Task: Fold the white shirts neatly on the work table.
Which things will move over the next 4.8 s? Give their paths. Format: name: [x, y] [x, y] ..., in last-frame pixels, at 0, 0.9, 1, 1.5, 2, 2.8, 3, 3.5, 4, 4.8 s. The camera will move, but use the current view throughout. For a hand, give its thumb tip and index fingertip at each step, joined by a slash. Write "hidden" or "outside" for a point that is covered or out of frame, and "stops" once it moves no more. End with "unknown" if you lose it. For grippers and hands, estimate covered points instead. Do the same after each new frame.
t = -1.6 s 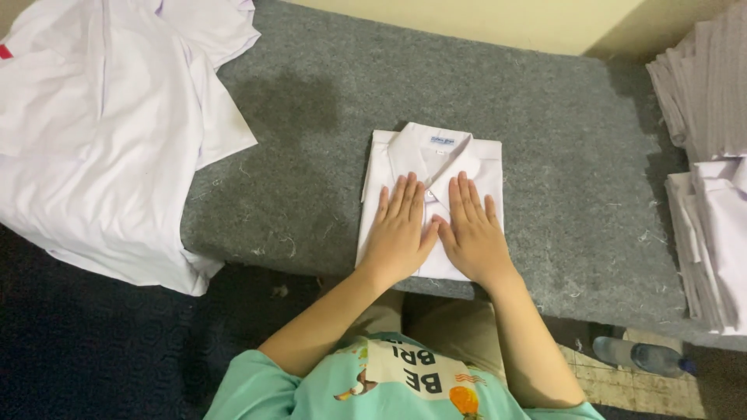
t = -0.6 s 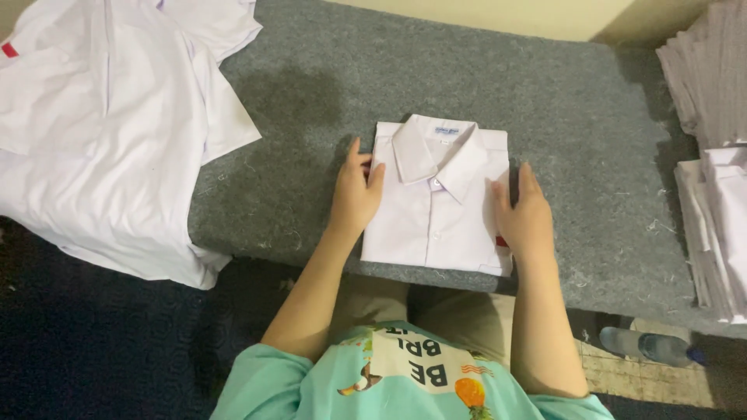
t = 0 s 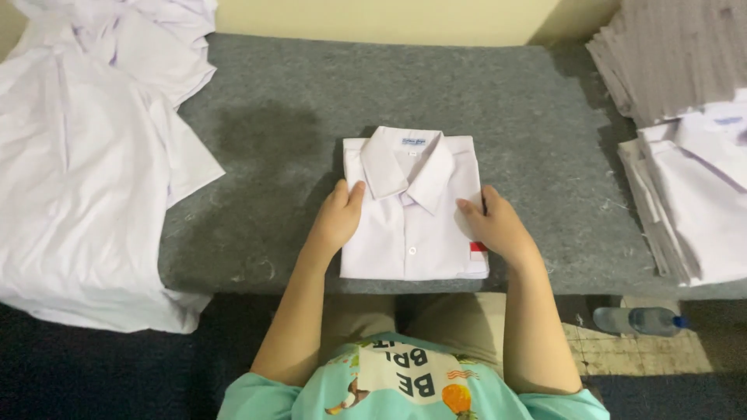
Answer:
folded white collared shirt: [413, 208] outside outside [746, 156] stops
white short-sleeved shirt with badge: [82, 187] [82, 187] [82, 187] [82, 187] [82, 187] [208, 171] [308, 173] [437, 183] [459, 194] [428, 233]
left hand: [365, 185]/[356, 200] [673, 193]/[644, 195] [675, 194]/[645, 194] [508, 234]/[508, 222] [233, 164]/[182, 142] [331, 144]/[339, 135] [415, 150]/[414, 122] [312, 130]/[265, 102] [263, 190]/[266, 207] [156, 255]/[187, 245]
right hand: [462, 204]/[475, 205] outside outside [496, 185]/[510, 154] [264, 187]/[262, 147] [335, 191]/[326, 181] [415, 181]/[414, 164] [553, 204]/[619, 150] [634, 216]/[645, 218] [640, 220]/[618, 206]

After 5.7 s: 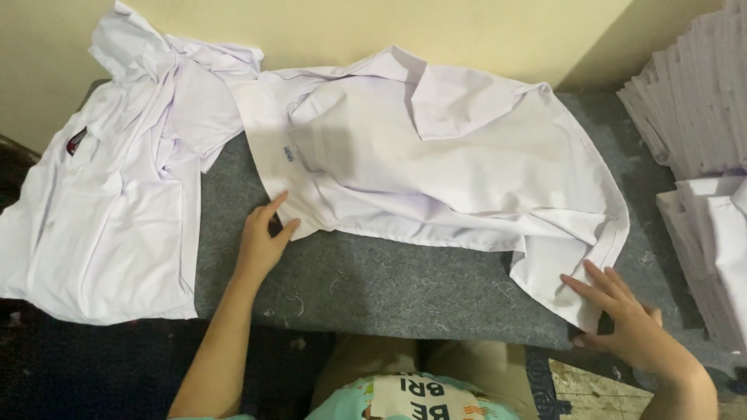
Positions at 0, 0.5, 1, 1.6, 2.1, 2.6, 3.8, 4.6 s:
white short-sleeved shirt with badge: [444, 163] [430, 200] [437, 178] [419, 194] [423, 156] [424, 45] [429, 175] [427, 167]
left hand: [297, 222]/[287, 193] [159, 236]/[170, 220] [232, 138]/[213, 113] [289, 205]/[287, 228] [268, 112]/[248, 101] [236, 28]/outside [295, 292]/[290, 301] [296, 266]/[290, 261]

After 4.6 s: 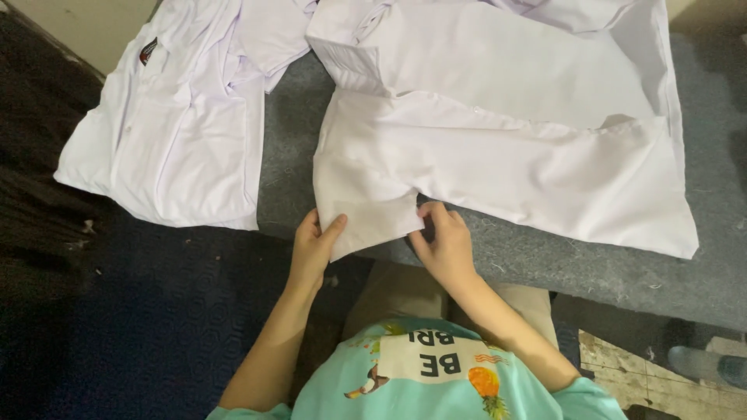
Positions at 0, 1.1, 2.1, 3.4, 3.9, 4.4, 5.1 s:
white short-sleeved shirt with badge: [496, 123] [513, 123] [510, 125] [486, 129] [488, 133] [490, 146] [473, 162]
left hand: [343, 215]/[335, 209] [343, 226]/[339, 202] [394, 163]/[388, 143] [313, 122]/[285, 118] [310, 177]/[301, 187] [299, 211]/[291, 193] [347, 127]/[322, 99]
right hand: [413, 230]/[423, 221] [425, 244]/[425, 240] [551, 212]/[548, 205] [686, 208]/[706, 213] [678, 279]/[679, 300] [687, 291]/[699, 279] [575, 229]/[595, 203]

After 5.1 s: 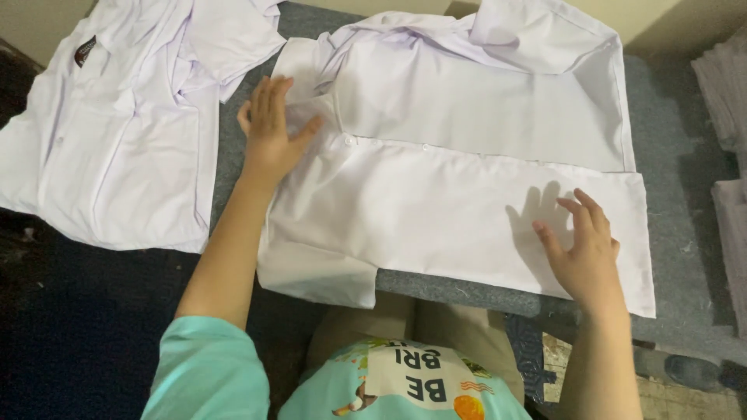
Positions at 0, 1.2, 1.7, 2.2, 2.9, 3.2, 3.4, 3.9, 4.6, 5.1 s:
white short-sleeved shirt with badge: [455, 163] [455, 163] [455, 163] [455, 163] [455, 163] [455, 163] [455, 163] [436, 157] [426, 157] [433, 158]
left hand: [318, 124]/[292, 94] [319, 181]/[301, 151] [288, 182]/[268, 152] [376, 201]/[363, 170] [304, 195]/[293, 170] [304, 198]/[296, 171] [285, 196]/[264, 169] [260, 157]/[249, 144] [253, 154]/[256, 164] [259, 160]/[258, 155]
right hand: [541, 227]/[559, 203] [544, 199]/[568, 174] [661, 211]/[706, 201] [472, 230]/[491, 199] [539, 251]/[562, 222] [620, 260]/[645, 237] [676, 265]/[711, 255] [597, 191]/[614, 170] [641, 227]/[648, 235] [654, 233]/[651, 237]

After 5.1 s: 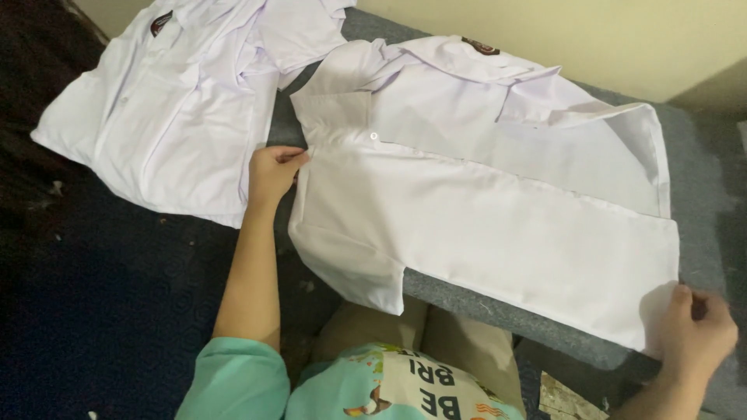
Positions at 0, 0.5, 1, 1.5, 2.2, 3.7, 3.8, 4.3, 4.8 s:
white short-sleeved shirt with badge: [479, 181] [485, 182] [486, 180] [477, 180] [467, 199] [491, 190] [493, 188] [483, 192] [484, 192]
left hand: [306, 155]/[305, 150] [323, 175]/[305, 155] [312, 172]/[300, 189] [299, 163]/[280, 151] [367, 82]/[347, 41] [311, 89]/[345, 116] [296, 80]/[339, 103] [325, 99]/[332, 101] [333, 116]/[323, 99]
right hand: [689, 292]/[684, 296] [691, 293]/[685, 294] [679, 287]/[681, 299] [680, 284]/[705, 292] [640, 116]/[636, 107] [638, 222]/[647, 253] [641, 225]/[644, 239] [648, 222]/[651, 236] [675, 215]/[678, 222]

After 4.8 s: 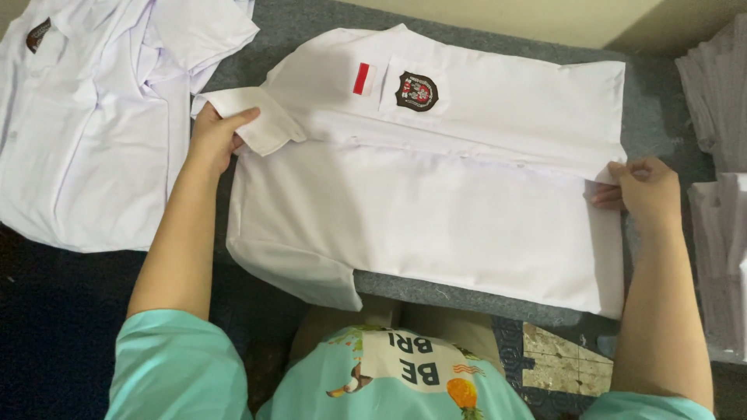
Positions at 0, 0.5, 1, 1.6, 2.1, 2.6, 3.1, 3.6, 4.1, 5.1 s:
left hand: [256, 113]/[243, 94] [239, 94]/[200, 102] [336, 18]/[316, 41] [358, 12]/[358, 23] [337, 14]/[301, 32] outside/[290, 13] [293, 0]/[281, 24] [294, 9]/[287, 25] [286, 2]/[279, 1] [459, 120]/[459, 112]
right hand: [614, 165]/[618, 171] [608, 167]/[641, 170] [606, 64]/[612, 90] [614, 60]/[630, 88] [612, 62]/[619, 79] [610, 68]/[602, 81] [615, 62]/[609, 74] [618, 67]/[613, 90] [617, 68]/[610, 86] [607, 77]/[614, 100]

